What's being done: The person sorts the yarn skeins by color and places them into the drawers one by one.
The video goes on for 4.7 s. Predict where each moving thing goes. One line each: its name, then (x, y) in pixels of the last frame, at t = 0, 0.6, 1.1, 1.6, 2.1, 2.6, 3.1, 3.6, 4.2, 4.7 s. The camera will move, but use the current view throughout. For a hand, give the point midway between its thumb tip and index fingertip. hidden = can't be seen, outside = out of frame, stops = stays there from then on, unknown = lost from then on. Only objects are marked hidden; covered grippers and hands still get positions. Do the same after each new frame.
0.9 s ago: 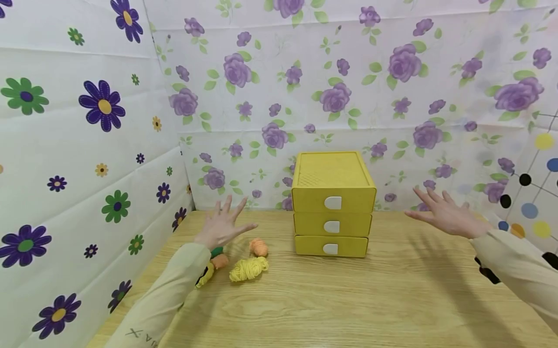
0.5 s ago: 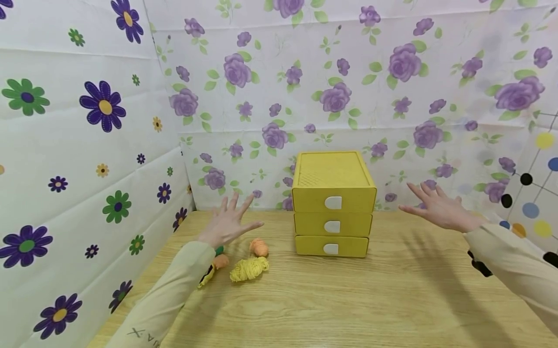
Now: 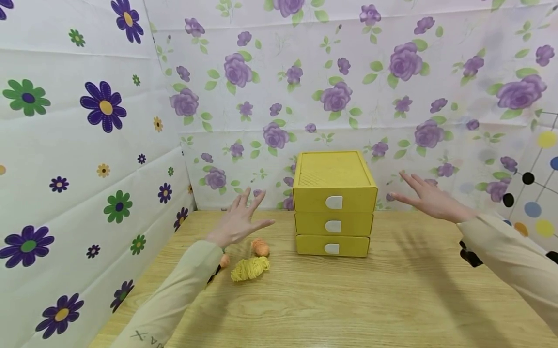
left hand: (266, 205) (278, 200) (288, 195) (302, 193) (314, 199) (323, 204) stops
right hand: (392, 183) (380, 174) (371, 173) (365, 173) stops

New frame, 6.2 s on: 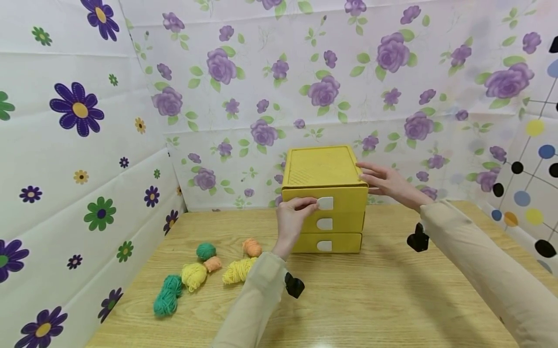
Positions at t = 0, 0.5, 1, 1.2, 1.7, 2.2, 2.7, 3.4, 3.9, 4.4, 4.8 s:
yellow top drawer with white tab: (325, 200) (326, 203) (327, 207) (327, 209) (327, 210) (328, 213) (329, 217) stops
left hand: (313, 201) (314, 204) (315, 209) (315, 210) (315, 212) (315, 215) (316, 218) (317, 221) (315, 221) (297, 219) (282, 216)

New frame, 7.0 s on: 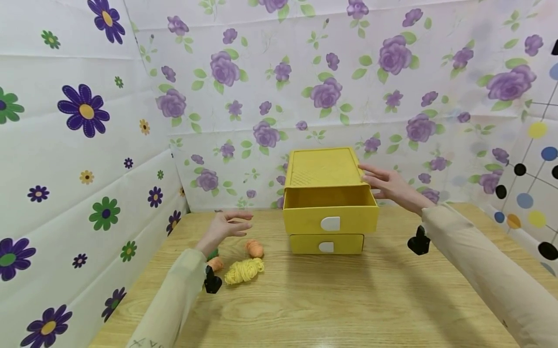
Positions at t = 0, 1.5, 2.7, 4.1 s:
round orange yarn ball: (255, 249) (256, 249) (251, 243) (255, 214)
left hand: (250, 219) (254, 240) (248, 235) (252, 208)

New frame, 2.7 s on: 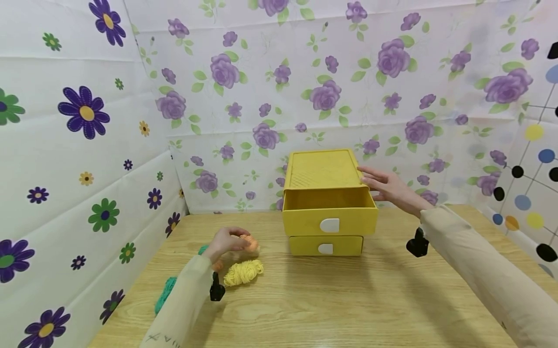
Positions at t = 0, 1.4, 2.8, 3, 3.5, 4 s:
round orange yarn ball: (250, 245) (254, 215) (284, 178) (293, 177) (310, 176) (331, 179)
left hand: (247, 237) (251, 209) (278, 173) (287, 172) (304, 172) (324, 174)

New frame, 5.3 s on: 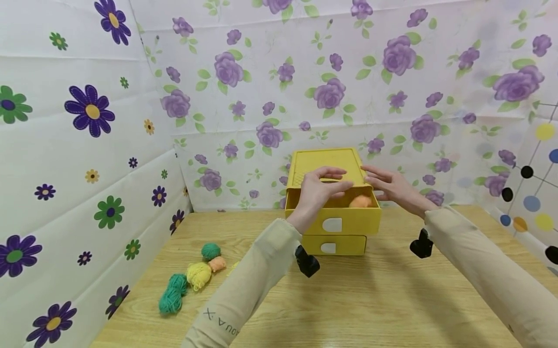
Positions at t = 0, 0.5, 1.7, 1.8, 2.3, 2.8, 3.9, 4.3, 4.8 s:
left hand: (344, 178) (338, 176) (296, 174) (292, 175) (272, 177) (259, 186) (231, 221) (225, 231) (219, 243)

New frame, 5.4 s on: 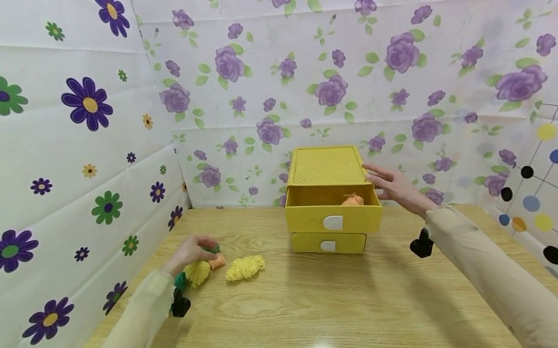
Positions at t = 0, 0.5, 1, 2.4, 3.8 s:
small orange yarn skein: (217, 261) (217, 261) (218, 261) (225, 257) (234, 228)
left hand: (217, 249) (217, 254) (218, 257) (226, 256) (236, 226)

